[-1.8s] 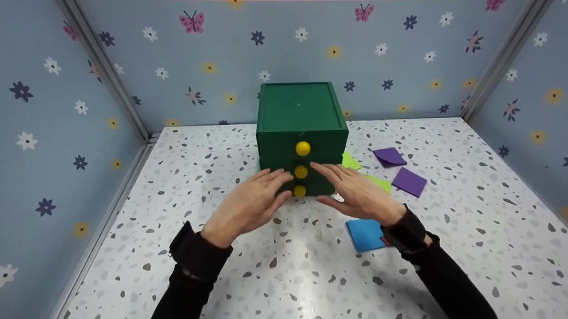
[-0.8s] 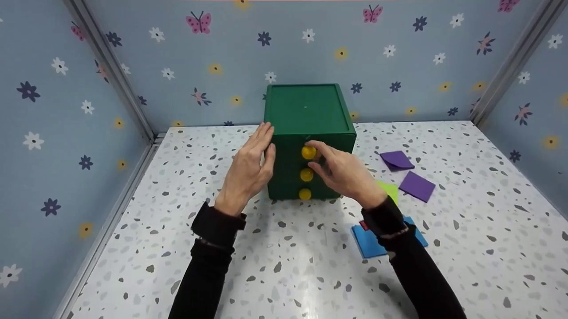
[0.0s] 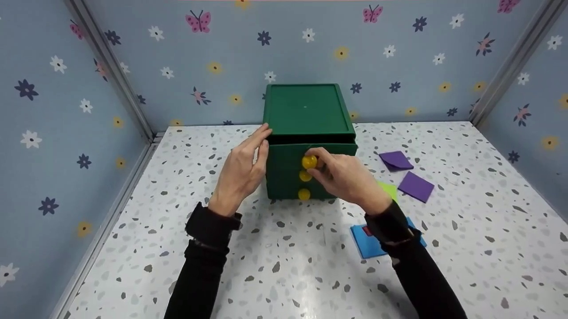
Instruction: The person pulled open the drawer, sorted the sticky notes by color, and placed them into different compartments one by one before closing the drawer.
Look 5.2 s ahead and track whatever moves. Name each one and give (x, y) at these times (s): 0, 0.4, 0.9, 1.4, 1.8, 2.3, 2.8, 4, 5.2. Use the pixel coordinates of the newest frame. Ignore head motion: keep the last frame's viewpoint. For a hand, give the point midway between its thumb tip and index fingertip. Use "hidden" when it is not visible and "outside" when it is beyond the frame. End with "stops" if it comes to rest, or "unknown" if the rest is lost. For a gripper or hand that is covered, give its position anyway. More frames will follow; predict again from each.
green drawer with yellow knob: (310, 157) (310, 161) (311, 169) (311, 176) (312, 182) (315, 186) stops
lime green sticky note pad: (389, 191) (389, 191) (389, 191) (389, 191) (389, 191) (389, 191) (389, 191) (379, 195) (375, 193)
right hand: (302, 162) (302, 167) (304, 176) (305, 184) (307, 192) (335, 186) (391, 162) (371, 187) (366, 191)

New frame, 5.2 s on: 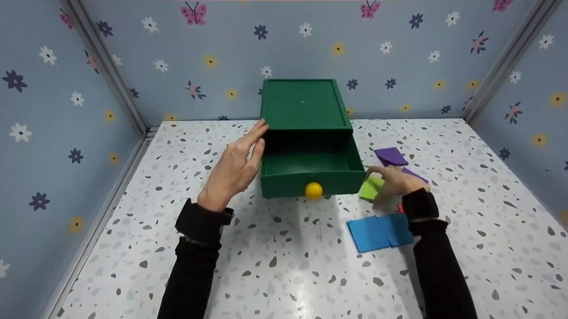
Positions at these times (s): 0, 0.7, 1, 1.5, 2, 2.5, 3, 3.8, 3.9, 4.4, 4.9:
lime green sticky note pad: (372, 188) (380, 175) (384, 164) (387, 152) (387, 146) (381, 144) (382, 141) (357, 148) (354, 148) (340, 151) (331, 153)
right hand: (362, 186) (371, 175) (375, 167) (377, 157) (378, 152) (373, 149) (373, 146) (350, 150) (346, 150) (333, 153) (325, 152)

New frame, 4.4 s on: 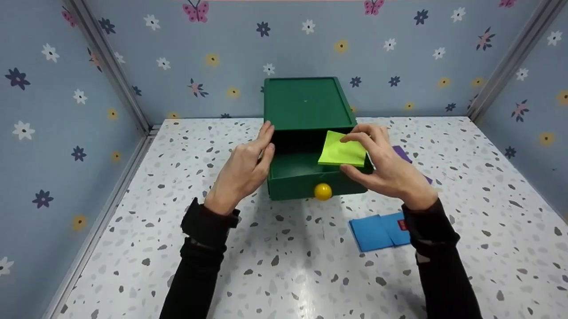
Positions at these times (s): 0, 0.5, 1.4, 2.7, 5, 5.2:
lime green sticky note pad: (343, 150) (334, 151) (331, 165) stops
right hand: (336, 151) (328, 150) (331, 168) (363, 131) (368, 192) (363, 181)

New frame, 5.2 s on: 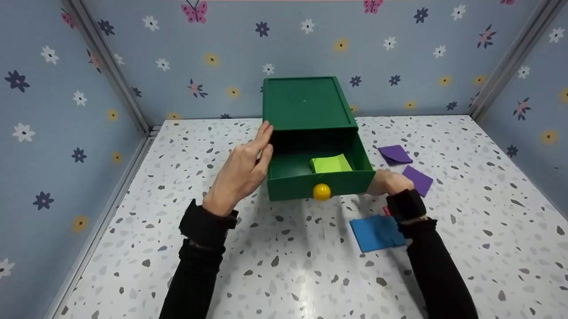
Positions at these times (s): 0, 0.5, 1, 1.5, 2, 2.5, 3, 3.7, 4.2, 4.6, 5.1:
lime green sticky note pad: hidden hidden hidden (362, 199) (364, 199) (379, 194) (377, 163) (385, 145) (385, 141) (379, 142) (373, 145)
right hand: (363, 180) (354, 174) (351, 183) (357, 179) (353, 180) (361, 178) (365, 166) (374, 144) (374, 141) (368, 143) (361, 145)

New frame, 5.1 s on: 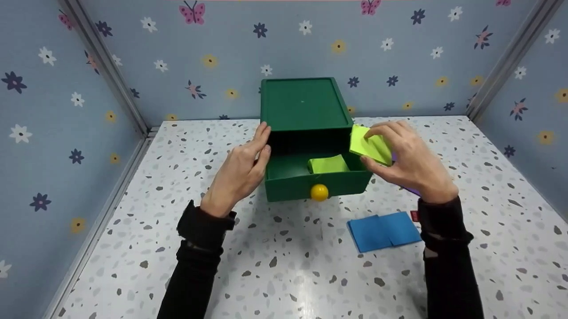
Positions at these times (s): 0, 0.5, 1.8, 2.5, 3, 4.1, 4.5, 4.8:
lime green sticky note pad: (370, 145) (353, 148) (335, 150) (331, 162) stops
right hand: (358, 145) (341, 149) (325, 153) (323, 157) (328, 155) (357, 157) (359, 173) (356, 184)

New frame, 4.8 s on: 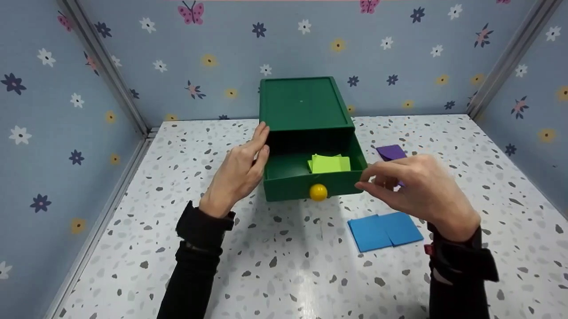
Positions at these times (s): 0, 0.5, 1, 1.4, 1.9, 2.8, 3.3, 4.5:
green drawer with yellow knob: (317, 182) (317, 182) (316, 182) (315, 181) (314, 179) (313, 172) (313, 168) (313, 164)
right hand: (355, 184) (338, 195) (311, 196) (307, 195) (307, 188) (305, 178) (305, 174) (304, 170)

